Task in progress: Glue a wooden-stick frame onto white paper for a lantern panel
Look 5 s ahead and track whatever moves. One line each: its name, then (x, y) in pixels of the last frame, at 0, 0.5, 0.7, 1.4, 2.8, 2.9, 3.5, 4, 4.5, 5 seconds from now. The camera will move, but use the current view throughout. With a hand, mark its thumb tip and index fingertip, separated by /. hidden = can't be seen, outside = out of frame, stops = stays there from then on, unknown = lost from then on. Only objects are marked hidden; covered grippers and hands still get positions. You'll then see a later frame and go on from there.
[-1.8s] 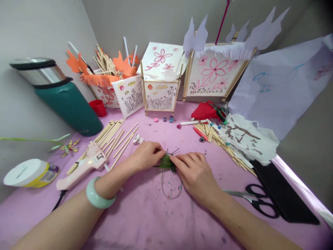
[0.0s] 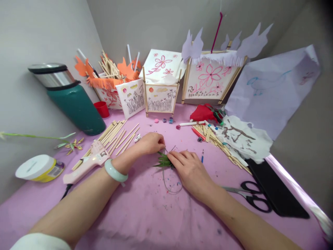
green woven leaf butterfly: (166, 161) (167, 161) (170, 162) (174, 161) (169, 159) (169, 159) (168, 161) (167, 161) (168, 161) (169, 159)
left hand: (164, 146)/(163, 147) (166, 147)/(167, 147) (169, 161)/(172, 159) (169, 163)/(173, 159) (156, 151)/(157, 148) (156, 152)/(157, 148) (156, 153)/(158, 147) (155, 154)/(155, 154) (157, 154)/(158, 155) (159, 150)/(156, 151)
right hand: (177, 164)/(167, 155) (177, 165)/(168, 156) (176, 165)/(169, 158) (183, 161)/(175, 155) (191, 153)/(191, 160) (187, 154)/(188, 157) (185, 157)/(184, 159) (179, 163)/(186, 170) (180, 164)/(187, 172) (182, 157)/(189, 172)

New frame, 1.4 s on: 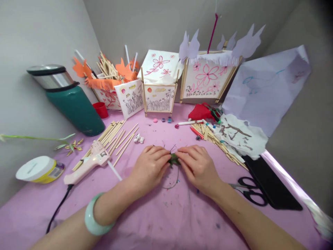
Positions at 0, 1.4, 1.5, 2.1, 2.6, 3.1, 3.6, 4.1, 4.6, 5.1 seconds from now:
green woven leaf butterfly: (173, 159) (169, 157) (169, 157) (167, 159) (167, 160) (167, 160) (168, 157) (172, 156) (170, 154) (169, 149)
left hand: (168, 161)/(173, 157) (156, 150)/(157, 147) (156, 151)/(156, 147) (155, 152)/(158, 146) (155, 153)/(155, 153) (157, 153)/(157, 154) (158, 149)/(156, 150) (159, 149)/(158, 151) (159, 147)/(157, 146) (158, 149)/(157, 148)
right hand: (182, 159)/(175, 154) (190, 151)/(189, 157) (186, 152)/(187, 155) (184, 155)/(183, 157) (178, 161)/(185, 168) (179, 162)/(186, 170) (181, 155)/(188, 169) (186, 149)/(188, 166) (184, 153)/(188, 166) (188, 160)/(183, 151)

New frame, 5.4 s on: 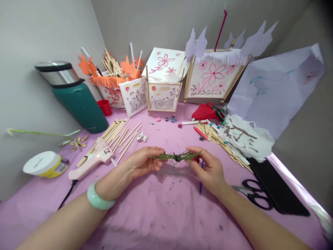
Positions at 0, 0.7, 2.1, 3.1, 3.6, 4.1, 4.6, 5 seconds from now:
right hand: (187, 159)/(187, 150) (189, 151)/(193, 164) (188, 156)/(184, 154) (184, 159)/(180, 157) (182, 161)/(177, 160) (182, 161)/(177, 160) (181, 162)/(177, 162) (191, 151)/(188, 150)

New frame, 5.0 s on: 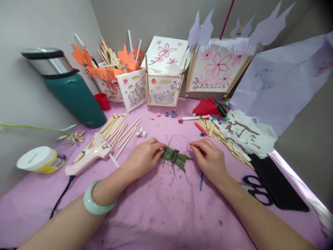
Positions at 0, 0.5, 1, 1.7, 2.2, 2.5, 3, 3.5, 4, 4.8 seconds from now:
green woven leaf butterfly: (174, 157) (174, 157) (173, 157) (176, 144) (172, 148) (172, 149) (172, 149) (173, 149) (171, 148) (213, 141)
left hand: (162, 150)/(168, 148) (160, 150)/(162, 150) (159, 150)/(163, 149) (165, 139)/(171, 146) (168, 147)/(167, 151) (166, 143)/(166, 149) (167, 146)/(168, 149) (169, 150)/(168, 151) (159, 143)/(156, 141) (168, 143)/(164, 146)
right hand: (192, 147)/(188, 146) (187, 151)/(184, 145) (188, 153)/(181, 153) (185, 152)/(183, 157) (184, 152)/(187, 161) (185, 152)/(189, 162) (183, 152)/(185, 158) (183, 153)/(185, 158) (188, 149)/(188, 151) (228, 146)/(226, 152)

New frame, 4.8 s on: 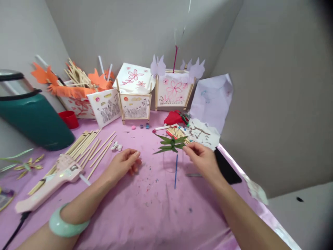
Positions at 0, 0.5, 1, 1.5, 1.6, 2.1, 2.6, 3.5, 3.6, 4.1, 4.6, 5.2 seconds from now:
green woven leaf butterfly: (172, 144) (241, 148) (224, 163) stops
white tissue painted with a brown branch: (201, 134) (201, 134) (200, 131) (181, 115) (148, 152) (146, 170) (143, 171) (137, 165) (137, 162) (138, 167) (142, 170) (139, 172)
thin blue paintbrush: (176, 170) (176, 170) (176, 170) (176, 170) (176, 170) (178, 166) (182, 161) (144, 169) (143, 168) (148, 186) (155, 195) (149, 189)
left hand: (143, 152)/(140, 156) (144, 159)/(142, 158) (144, 160)/(143, 160) (135, 145)/(144, 155) (126, 139)/(142, 151) (139, 156)/(138, 153) (137, 151)/(136, 154) (126, 145)/(129, 145) (130, 151)/(131, 149) (137, 155)/(138, 154) (136, 149)/(133, 155) (139, 152)/(134, 157)
right hand: (186, 147)/(186, 152) (254, 147)/(257, 152) (206, 138)/(207, 140) (183, 132)/(178, 129) (154, 180)/(149, 173) (178, 170)/(178, 166) (187, 166)/(185, 163) (148, 172)/(142, 171) (144, 167)/(139, 167) (136, 164)/(137, 174) (132, 166)/(134, 170) (132, 169)/(136, 168)

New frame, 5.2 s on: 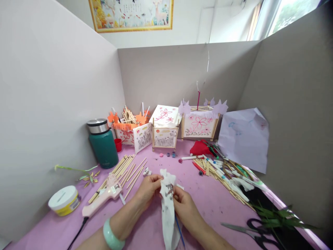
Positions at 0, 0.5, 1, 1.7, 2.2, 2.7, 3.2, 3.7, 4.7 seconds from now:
white tissue painted with a brown branch: (168, 203) (173, 201) (167, 200) (171, 202) (167, 198) (149, 192) (149, 181) (158, 209) (163, 203)
thin blue paintbrush: (178, 226) (189, 235) (181, 207) (181, 220) (187, 214) (195, 194) (194, 194) (188, 186) (202, 165)
left hand: (169, 181)/(163, 185) (166, 178)/(164, 180) (164, 178)/(166, 177) (171, 190)/(169, 190) (172, 184)/(171, 186) (147, 175)/(147, 173) (151, 170)/(154, 168) unknown
right hand: (163, 197)/(165, 198) (167, 196)/(169, 198) (174, 188)/(177, 196) (171, 190)/(172, 202) (173, 187)/(176, 194) (184, 179)/(186, 185) (186, 177)/(188, 183) (181, 184)/(180, 183) (202, 166)/(202, 167)

